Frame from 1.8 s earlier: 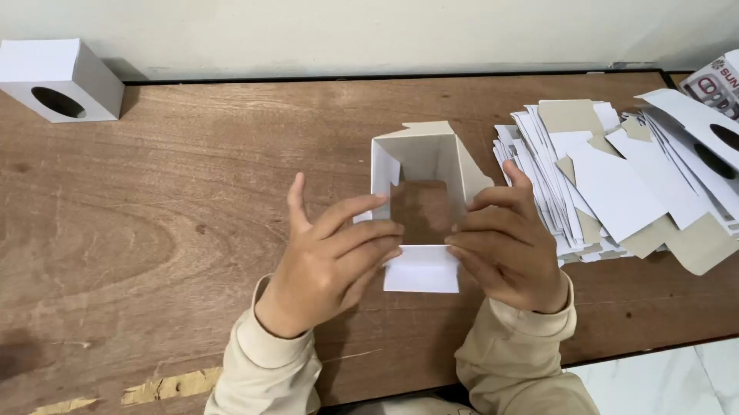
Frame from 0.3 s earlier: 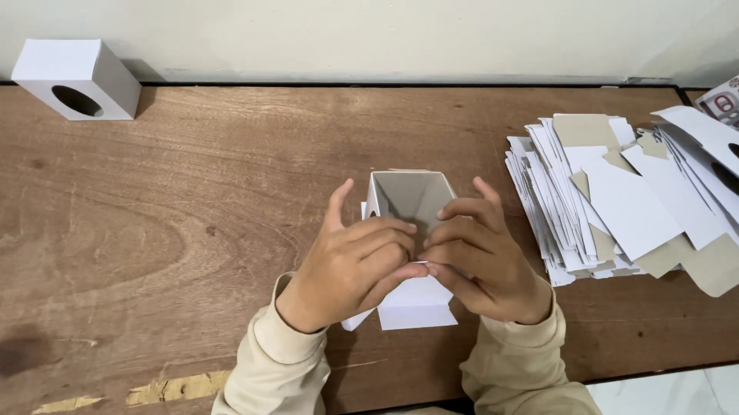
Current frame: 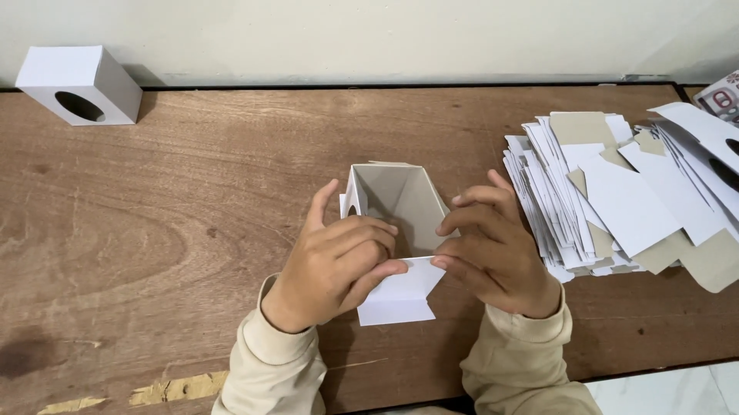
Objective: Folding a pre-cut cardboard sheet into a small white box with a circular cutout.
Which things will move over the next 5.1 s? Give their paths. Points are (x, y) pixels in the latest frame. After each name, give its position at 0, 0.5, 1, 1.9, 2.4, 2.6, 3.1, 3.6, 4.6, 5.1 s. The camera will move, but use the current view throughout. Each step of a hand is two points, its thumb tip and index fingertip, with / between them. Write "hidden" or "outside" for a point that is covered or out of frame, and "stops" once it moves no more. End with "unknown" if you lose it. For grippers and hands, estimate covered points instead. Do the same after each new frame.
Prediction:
white cardboard box with open flaps: (396, 236) (402, 240) (407, 231) (404, 225) (411, 230) (404, 238) (423, 241) (416, 222) (406, 212) (403, 211)
left hand: (406, 263)/(377, 266) (405, 265)/(382, 261) (407, 269)/(394, 264) (385, 259)/(375, 262) (404, 272)/(403, 272) (407, 291)/(388, 295) (404, 290)/(395, 293) (393, 266)/(383, 269) (403, 258)/(400, 258) (397, 256)/(399, 254)
right hand: (439, 259)/(443, 262) (448, 255)/(449, 257) (440, 263)/(439, 263) (439, 273)/(442, 272) (426, 275)/(421, 274) (428, 292)/(431, 286) (441, 295)/(451, 288) (437, 270)/(441, 273) (426, 263)/(431, 264) (422, 261)/(428, 265)

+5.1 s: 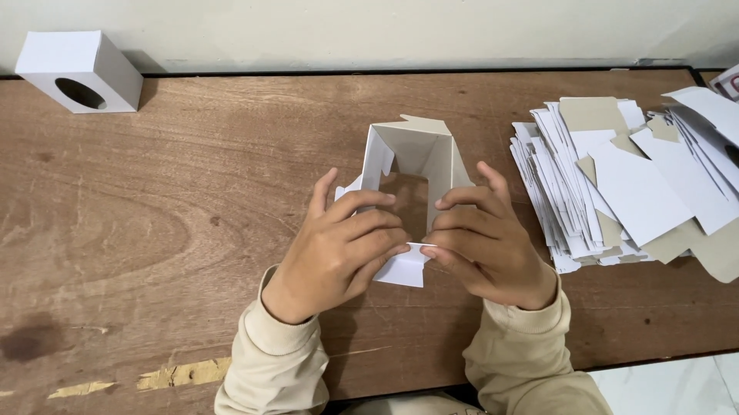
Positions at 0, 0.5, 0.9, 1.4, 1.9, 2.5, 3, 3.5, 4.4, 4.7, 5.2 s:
white cardboard box with open flaps: (408, 197) (405, 198) (406, 189) (405, 240) (402, 252) (423, 210) (416, 208) (423, 205) (432, 198) (410, 206) (378, 189)
left hand: (402, 243)/(403, 241) (396, 244)/(400, 242) (392, 240)/(407, 246) (387, 227)/(385, 231) (342, 223)/(352, 231) (400, 258)/(395, 232) (392, 255)/(379, 190) (403, 267)/(389, 205) (403, 239)/(402, 233) (406, 239)/(406, 242) (375, 224)/(373, 233)
right hand: (427, 248)/(433, 252) (425, 247)/(429, 250) (418, 250)/(422, 250) (429, 254)/(438, 257) (447, 271)/(438, 220) (461, 215)/(452, 214) (459, 249)/(462, 233) (459, 225)/(460, 219) (426, 242)/(434, 238) (422, 237)/(420, 237) (444, 222)/(434, 227)

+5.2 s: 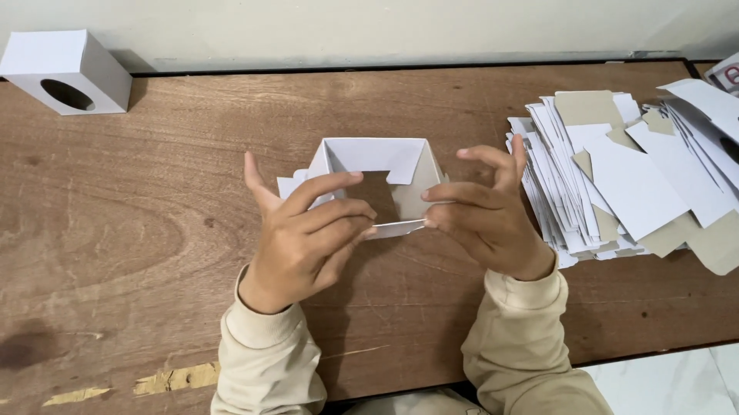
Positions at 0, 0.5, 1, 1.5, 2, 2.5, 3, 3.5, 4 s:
white cardboard box with open flaps: (372, 188) (394, 182) (400, 183) (398, 172) (403, 176) (392, 179) (442, 160) (439, 167) (417, 183)
left hand: (369, 224)/(368, 233) (402, 221)/(395, 216) (409, 230)/(409, 230) (365, 217)/(373, 228) (397, 228)/(392, 228) (420, 215)/(415, 216) (392, 202)/(387, 201) (385, 227)/(386, 219) (385, 220)/(367, 221)
right hand: (439, 219)/(429, 225) (455, 211)/(448, 218) (470, 209)/(462, 219) (474, 199)/(464, 205) (470, 212)/(462, 218) (434, 208)/(423, 227) (489, 201)/(475, 207) (511, 199)/(496, 212) (486, 201)/(478, 200)

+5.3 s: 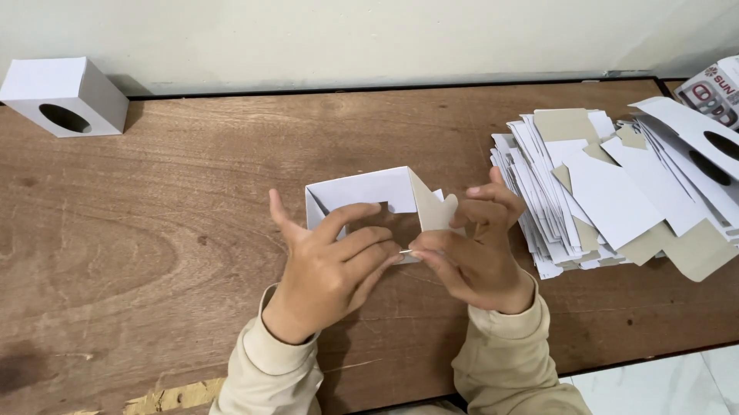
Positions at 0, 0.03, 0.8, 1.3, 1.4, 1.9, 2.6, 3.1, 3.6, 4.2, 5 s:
white cardboard box with open flaps: (374, 214) (377, 214) (420, 208) (403, 216) (392, 219) (381, 219) (406, 261) (399, 256) (381, 255) (376, 250) (374, 245)
left hand: (400, 251)/(393, 254) (400, 253)/(393, 255) (385, 255)/(370, 260) (401, 248)/(395, 247) (411, 250)/(403, 246) (380, 266)/(387, 265) (374, 306)/(389, 265) (399, 260)/(362, 242) (387, 265)/(379, 254) (394, 258)/(386, 245) (406, 248)/(377, 258)
right hand: (420, 249)/(419, 252) (421, 250)/(420, 253) (480, 237)/(480, 230) (436, 240)/(437, 244) (421, 243)/(421, 249) (413, 270)/(400, 254) (452, 257)/(436, 249) (440, 241)/(444, 217) (407, 263)/(404, 225) (401, 264)/(398, 243) (404, 262)/(407, 254)

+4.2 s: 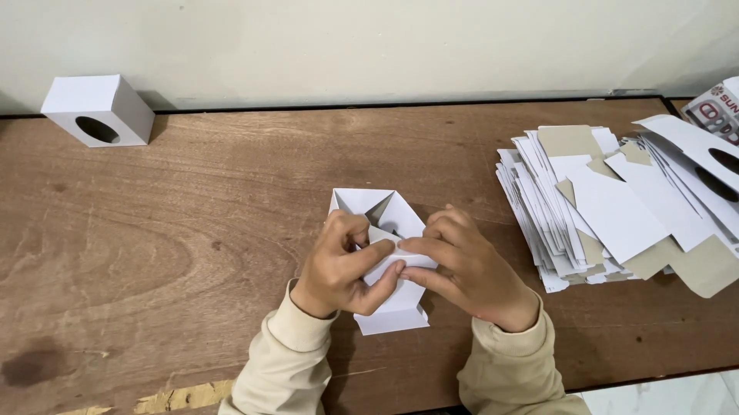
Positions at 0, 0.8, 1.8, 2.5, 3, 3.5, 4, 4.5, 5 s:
white cardboard box with open flaps: (381, 256) (380, 251) (406, 217) (402, 223) (393, 219) (387, 226) (387, 225) (392, 221) (408, 217)
left hand: (398, 263)/(391, 251) (409, 254)/(382, 263) (418, 259)/(396, 253) (411, 261)/(396, 266) (403, 267)/(393, 266) (396, 267)/(401, 264) (389, 262)/(389, 261) (393, 259)/(397, 262) (400, 259)/(400, 260)
right hand: (406, 270)/(403, 250) (408, 269)/(412, 262) (422, 255)/(414, 252) (398, 276)/(386, 278) (413, 268)/(406, 263) (415, 266)/(412, 262) (424, 264)/(422, 261) (423, 268)/(422, 262) (424, 260)/(420, 256)

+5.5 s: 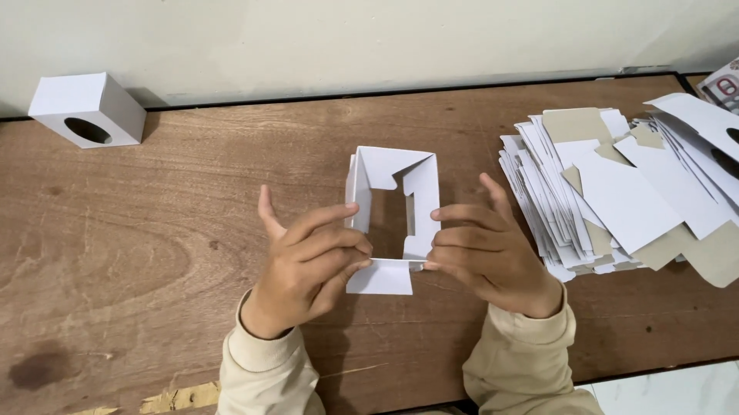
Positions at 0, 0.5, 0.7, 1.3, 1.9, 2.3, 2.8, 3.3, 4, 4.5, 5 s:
white cardboard box with open flaps: (393, 218) (387, 226) (386, 231) (396, 223) (406, 227) (402, 235) (380, 248) (380, 249) (375, 259) (369, 262) (365, 266)
left hand: (369, 260)/(368, 262) (393, 263)/(395, 262) (387, 266)/(385, 266) (372, 250)/(371, 250) (378, 252)/(379, 250) (399, 260)/(399, 255) (410, 278)/(392, 273) (406, 285)/(389, 282) (403, 298)/(376, 296) stops
right hand: (434, 260)/(429, 259) (418, 263)/(409, 257) (422, 264)/(414, 259) (434, 251)/(429, 249) (439, 250)/(433, 248) (433, 255)/(424, 250) (408, 273)/(401, 269) (400, 280)/(393, 275) (393, 295)/(380, 289) (388, 292)/(375, 280) (388, 293)/(367, 286)

